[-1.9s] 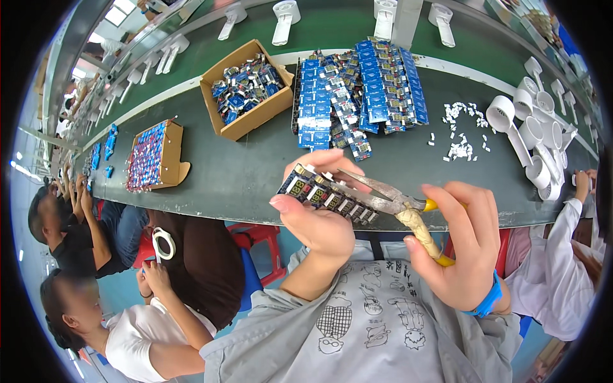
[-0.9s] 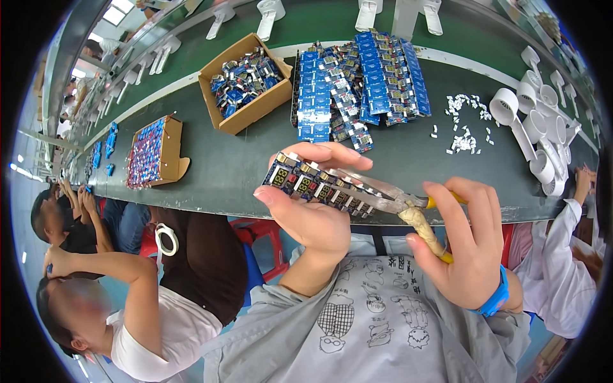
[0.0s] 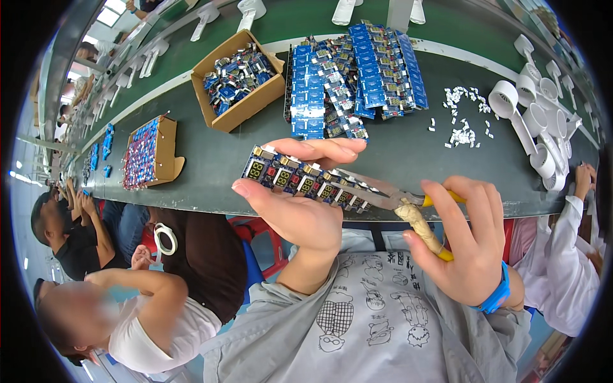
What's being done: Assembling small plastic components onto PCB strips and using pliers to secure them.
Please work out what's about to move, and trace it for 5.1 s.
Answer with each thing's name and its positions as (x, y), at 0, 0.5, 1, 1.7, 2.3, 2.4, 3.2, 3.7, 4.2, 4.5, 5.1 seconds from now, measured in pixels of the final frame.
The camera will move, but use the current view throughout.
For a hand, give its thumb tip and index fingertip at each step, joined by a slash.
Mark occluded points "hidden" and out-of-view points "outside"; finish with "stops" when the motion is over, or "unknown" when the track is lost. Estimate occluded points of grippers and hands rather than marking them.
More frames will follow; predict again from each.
yellow-handled needle-nose pliers: (404, 202) (410, 204) (406, 200) (411, 202) (413, 205) (412, 205) (412, 173) (417, 164) stops
blue PCB strip with digit displays: (306, 182) (295, 178) (298, 182) (286, 184) (273, 182) (274, 182) (264, 181) (271, 177) (222, 71) (214, 75) (207, 59)
left hand: (224, 195)/(301, 148) (209, 193)/(279, 144) (213, 196)/(285, 145) (195, 202)/(258, 147) (184, 192)/(230, 145) (185, 193)/(231, 146) (186, 184)/(217, 148) (267, 131)/(296, 116) (212, 75)/(217, 80) (212, 81)/(218, 75) (202, 73)/(203, 58)
right hand: (424, 234)/(436, 188) (430, 233)/(436, 189) (427, 228)/(433, 186) (434, 229)/(437, 188) (436, 232)/(442, 189) (437, 230)/(442, 187) (412, 200)/(422, 161) (284, 129)/(266, 115) (226, 58)/(230, 55) (217, 69)/(219, 64) (214, 62)/(209, 59)

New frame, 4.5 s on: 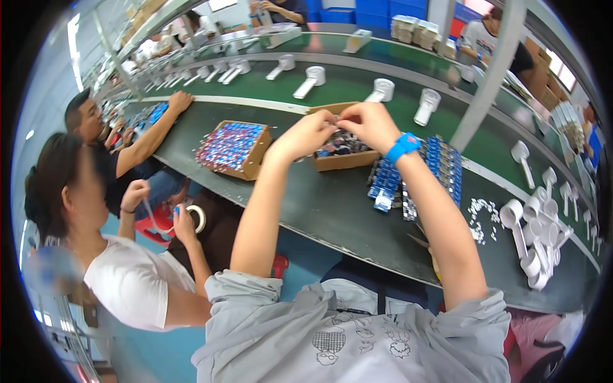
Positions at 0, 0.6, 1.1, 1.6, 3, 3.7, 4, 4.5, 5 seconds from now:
blue PCB strip with digit displays: (335, 124) (332, 109) (323, 119) (317, 114) (312, 118) (315, 116) (310, 118) hidden hidden
left hand: (333, 128)/(335, 125) (324, 117)/(329, 106) (323, 116)/(319, 126) (313, 122)/(314, 120) (308, 117)/(308, 119) (310, 119)/(312, 119) (309, 115)/(305, 118) (376, 169)/(369, 165) (365, 175)/(367, 167)
right hand: (342, 122)/(342, 119) (339, 115)/(334, 110) (332, 113)/(337, 114) (326, 121)/(326, 119) (320, 115)/(325, 114) (321, 119)/(323, 117) (317, 121)/(321, 120) (443, 202)/(446, 197) (456, 265)/(461, 255)

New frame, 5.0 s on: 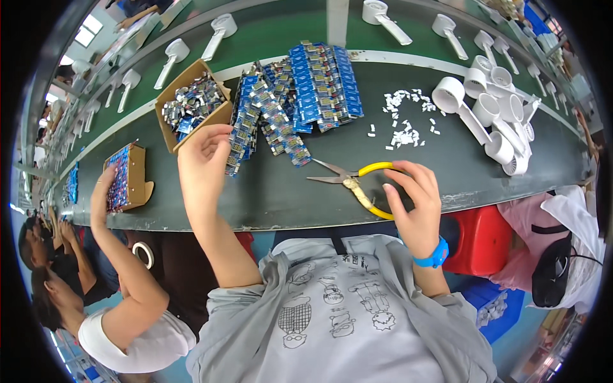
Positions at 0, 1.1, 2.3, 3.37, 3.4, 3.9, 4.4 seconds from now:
blue PCB strip with digit displays: (243, 129) (303, 208) (330, 200) (341, 182) (341, 182) (345, 179) (335, 220)
small white plastic cap: hidden hidden (338, 176) (364, 164) (364, 164) (366, 163) (348, 203)
left hand: (225, 138)/(225, 128) (262, 158)/(293, 176) (286, 147)/(327, 174) (312, 134)/(346, 173) (314, 135)/(346, 174) (317, 137)/(348, 174) (309, 178)/(340, 205)
right hand: (392, 187)/(393, 173) (401, 139)/(401, 133) (349, 183)/(341, 175) (369, 167)/(361, 166) (369, 167)/(362, 166) (375, 165)/(365, 167) (366, 197)/(364, 192)

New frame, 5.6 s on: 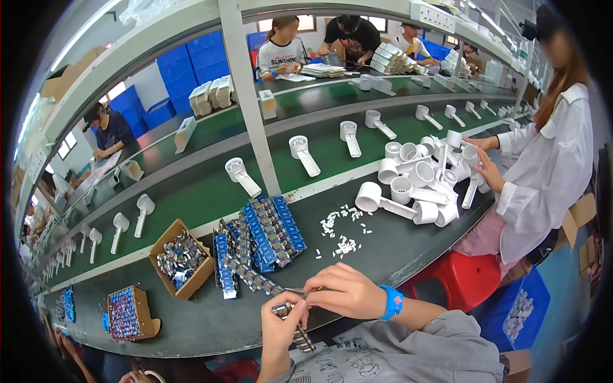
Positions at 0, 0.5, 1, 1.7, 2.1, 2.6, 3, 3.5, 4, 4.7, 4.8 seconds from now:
blue PCB strip with digit displays: (295, 326) (300, 319) (310, 328) (285, 296) (290, 295) (292, 288) (301, 298) (302, 300) (274, 319) (295, 300) (300, 304)
small white plastic cap: hidden (310, 293) (315, 297) (296, 280) (300, 281) (302, 275) (310, 286) (311, 291) (260, 295) (293, 269) (297, 276)
small white plastic cap: hidden hidden hidden hidden hidden hidden hidden hidden (334, 251) (328, 272) (320, 274)
left hand: (303, 300)/(304, 306) (307, 297)/(308, 299) (312, 299)/(311, 300) (249, 263)/(275, 274) (259, 266)/(279, 278) (267, 271)/(285, 278) (276, 281)/(293, 291) (279, 281)/(296, 291) (239, 291)/(265, 300) (257, 264)/(295, 276) (273, 273)/(300, 282)
right hand: (318, 304)/(314, 299) (314, 296)/(310, 291) (321, 297)/(315, 293) (301, 284)/(295, 278) (304, 283)/(297, 279) (305, 288)/(303, 284) (314, 299)/(310, 294) (317, 301)/(315, 297) (340, 255)/(343, 251) (336, 269)/(328, 265) (330, 275)/(322, 270)

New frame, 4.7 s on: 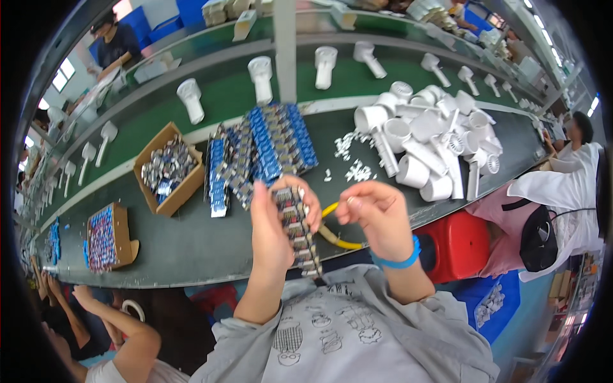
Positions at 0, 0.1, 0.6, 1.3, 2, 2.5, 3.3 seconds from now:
blue PCB strip with digit displays: (298, 232) (303, 238) (310, 255) (302, 246) (292, 236) (292, 233) (279, 243)
small white plastic cap: (301, 192) (305, 202) hidden hidden (288, 200) (292, 204) hidden
small white plastic cap: (341, 203) (333, 203) hidden hidden (305, 224) (306, 225) hidden
left hand: (257, 180)/(302, 202) (275, 193)/(306, 210) (318, 213)/(321, 214) (302, 201)/(308, 200) (252, 197)/(285, 208) (260, 205)/(285, 210) (239, 207)/(266, 219)
right hand: (352, 201)/(343, 194) (343, 207)/(336, 198) (330, 221)/(324, 213) (338, 215)/(339, 205) (313, 227)/(304, 221) (313, 228)/(304, 224) (351, 180)/(353, 175)

